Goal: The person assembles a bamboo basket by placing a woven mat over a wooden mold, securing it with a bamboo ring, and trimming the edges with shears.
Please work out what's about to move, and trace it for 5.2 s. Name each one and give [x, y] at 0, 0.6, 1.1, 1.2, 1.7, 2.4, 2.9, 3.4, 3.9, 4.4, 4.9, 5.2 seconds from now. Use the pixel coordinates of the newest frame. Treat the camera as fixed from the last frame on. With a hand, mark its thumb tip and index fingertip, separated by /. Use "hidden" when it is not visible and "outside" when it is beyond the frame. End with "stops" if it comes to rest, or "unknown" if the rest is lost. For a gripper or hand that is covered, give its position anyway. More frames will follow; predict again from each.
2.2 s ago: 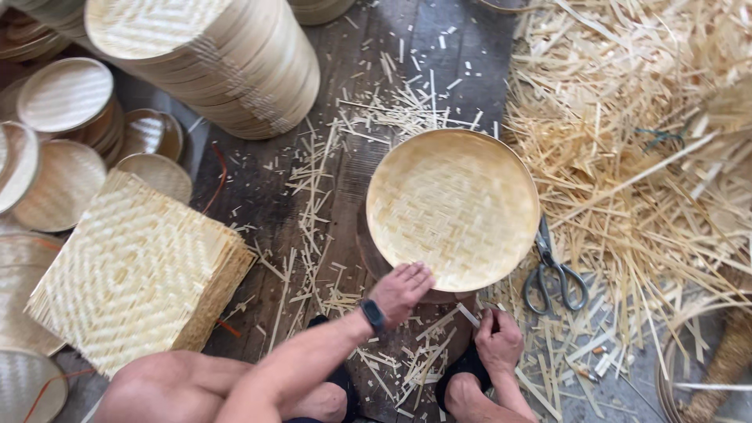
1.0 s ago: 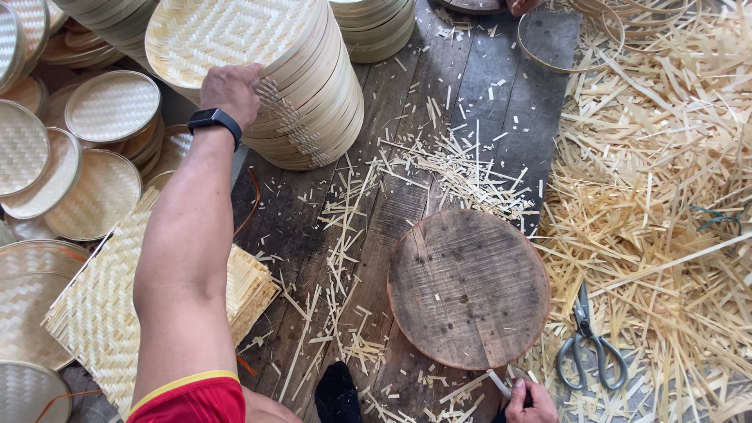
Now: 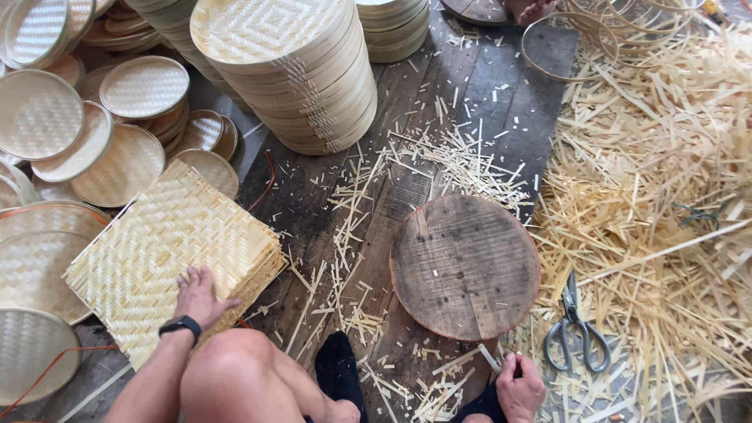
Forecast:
square woven bamboo mat: [168, 258] [145, 236] [463, 259] [468, 264] [468, 255] [512, 268] [469, 250] [453, 254] [451, 247] [460, 248] [464, 275] [464, 275]
left hand: [237, 301]/[200, 265] [153, 215]/[163, 197] [455, 337]/[474, 313] [455, 362]/[475, 322] [390, 242]/[383, 241] [481, 321]/[483, 315] [398, 238]/[391, 229] [391, 235]/[382, 225] [390, 233]/[375, 221] [402, 230]/[391, 225] [422, 227]/[409, 204] [538, 265]/[547, 244]
right hand: [510, 355]/[514, 355] [508, 348]/[509, 352] [561, 324]/[529, 312] [535, 309]/[524, 309] [526, 299]/[554, 297] [453, 287]/[466, 256] [457, 285]/[471, 256] outside outside outside outside outside

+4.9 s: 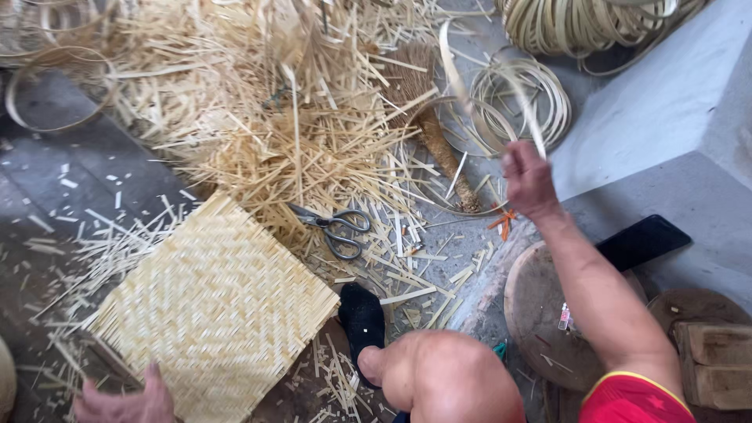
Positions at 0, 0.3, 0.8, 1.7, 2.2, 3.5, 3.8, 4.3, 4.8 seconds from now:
bamboo ring: [491, 100] [308, 198] [209, 332] [247, 402] [228, 373] [241, 369] [241, 364] [178, 350] [128, 312]
left hand: [149, 347]/[110, 360] [146, 290]/[155, 259] outside outside outside [86, 411]/outside [90, 405]/[133, 418] outside/[57, 422] outside
right hand: [511, 152]/[508, 155] [414, 85]/[417, 116] [256, 173]/[296, 199] [124, 356]/[196, 312] [156, 259]/[198, 243] [135, 319]/[200, 268] [153, 284]/[216, 255] [229, 174]/[257, 211] [264, 206]/[237, 228]

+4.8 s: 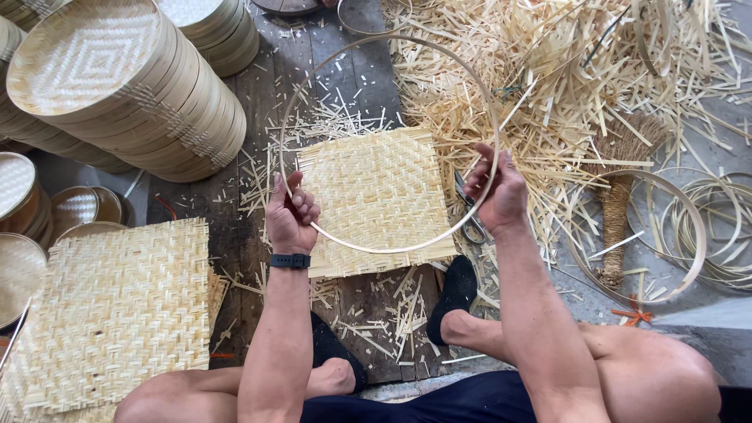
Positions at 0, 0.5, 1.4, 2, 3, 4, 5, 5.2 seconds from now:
bamboo ring: [389, 143] [382, 157] [382, 168] [369, 180] [358, 176] [368, 200] [368, 204] [375, 198]
left hand: [274, 177]/[298, 177] [273, 179]/[291, 188] [275, 177]/[290, 194] [275, 180]/[289, 184] [294, 192]/[289, 183] [307, 209]/[300, 207] [309, 212]/[302, 210] [324, 171]/[315, 161]
right hand: [508, 152]/[476, 152] [493, 158]/[463, 171] [485, 150]/[469, 164] [450, 150]/[442, 162] [422, 177]/[427, 170] [427, 191]/[435, 184] [416, 194]/[435, 176] [369, 251]/[369, 199]

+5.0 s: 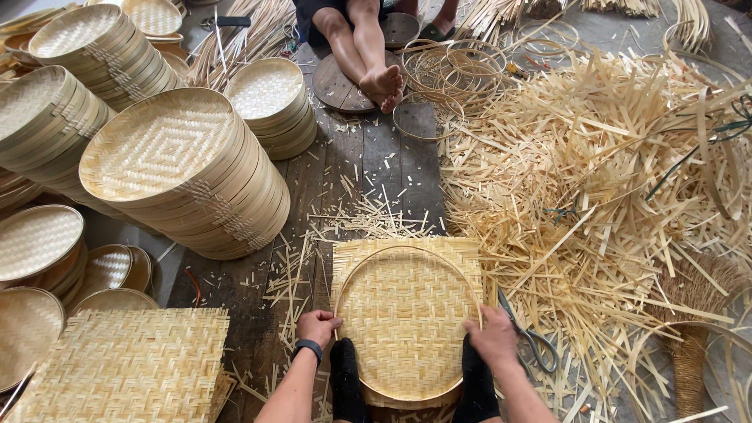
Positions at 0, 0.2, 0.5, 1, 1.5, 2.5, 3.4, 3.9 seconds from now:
square woven bamboo mat: [407, 320] [408, 315] [410, 314] [410, 309] [407, 311] [404, 298] [407, 300] [406, 304]
bamboo ring: [407, 323] [415, 319] [409, 317] [411, 312] [408, 314] [404, 293] [406, 296] [406, 304]
left hand: [342, 320]/[335, 315] [365, 281]/[357, 269] [394, 247]/[397, 244] [399, 244]/[396, 244] [398, 245]/[395, 244] [405, 234]/[403, 237] [414, 235]/[407, 247] [420, 238]/[408, 246]
right hand: [462, 323]/[483, 304] [404, 388]/[410, 326] [404, 368]/[401, 342] [384, 358]/[385, 332] [363, 349]/[367, 327] [416, 242]/[418, 234] [419, 239]/[424, 248] [449, 265]/[461, 274]

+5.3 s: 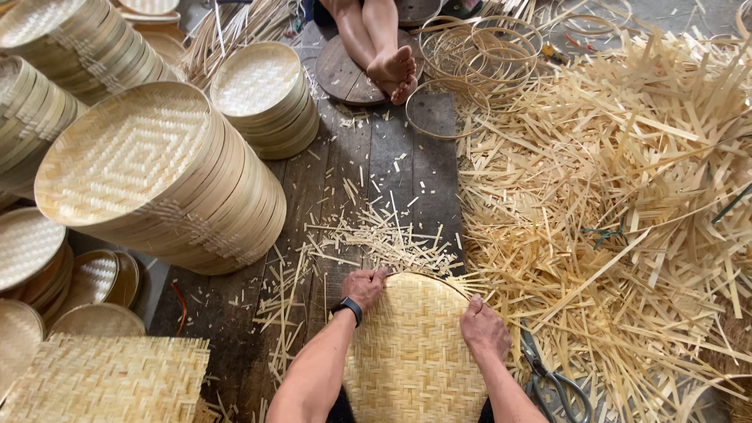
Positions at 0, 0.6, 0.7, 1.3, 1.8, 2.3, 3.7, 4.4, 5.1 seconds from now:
square woven bamboo mat: [414, 352] [421, 344] [420, 345] [424, 346] [414, 354] [420, 363] [421, 321] [413, 376] [410, 383]
bamboo ring: [414, 350] [423, 343] [422, 344] [426, 346] [414, 354] [420, 363] [420, 319] [412, 378] [410, 385]
left hand: [384, 268]/[377, 289] [361, 261]/[355, 253] [347, 292]/[341, 287] [340, 306]/[349, 318] [358, 289]/[356, 293] [358, 299]/[354, 294] [301, 330]/[323, 321] [392, 370]/[343, 358] [386, 389]/[367, 341]
right hand: [477, 297]/[471, 320] [364, 265]/[367, 258] [356, 282]/[364, 273] [345, 301]/[375, 294] [486, 319]/[489, 317] [520, 345]/[523, 352] [528, 343]/[510, 345] [447, 369]/[469, 330] [435, 377]/[435, 326]

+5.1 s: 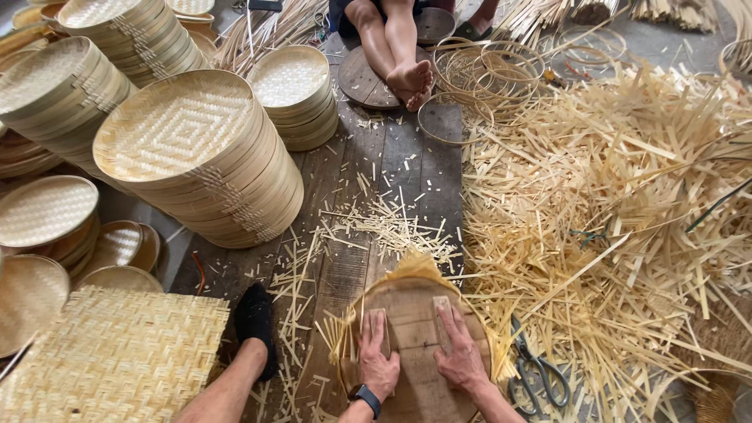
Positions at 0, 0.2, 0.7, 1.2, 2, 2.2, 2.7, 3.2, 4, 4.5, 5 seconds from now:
square woven bamboo mat: [416, 348] [434, 326] [419, 356] [421, 362] [414, 352] [413, 339] [411, 332] [407, 336] [406, 340] stops
round wooden mold: [416, 350] [433, 328] [419, 358] [421, 364] [414, 352] [413, 337] [411, 331] [408, 335] [408, 339] stops
bamboo ring: [416, 350] [433, 328] [419, 358] [421, 364] [414, 352] [413, 337] [411, 331] [408, 335] [408, 339] stops
metal shears: [530, 364] [530, 364] [530, 364] [530, 364] [520, 360] [527, 372] [554, 326] [505, 372] [502, 348] [499, 337] [491, 327]
left hand: [393, 353]/[379, 307] [401, 344]/[387, 296] [396, 356]/[390, 315] [398, 359]/[393, 317] [459, 362]/[430, 308] [444, 370]/[444, 319] [445, 359]/[443, 318] [443, 362]/[441, 315] [438, 374]/[445, 328] [434, 384]/[451, 339] [422, 395]/[449, 355]
right hand: [440, 345]/[443, 297] [462, 339]/[469, 294] [441, 359]/[448, 316] [442, 366]/[449, 316] [513, 394]/[536, 378] [525, 402]/[535, 395] [547, 330]/[550, 337] [490, 385]/[513, 382] [508, 357]/[518, 364] [505, 347]/[517, 349] [496, 341]/[513, 336]

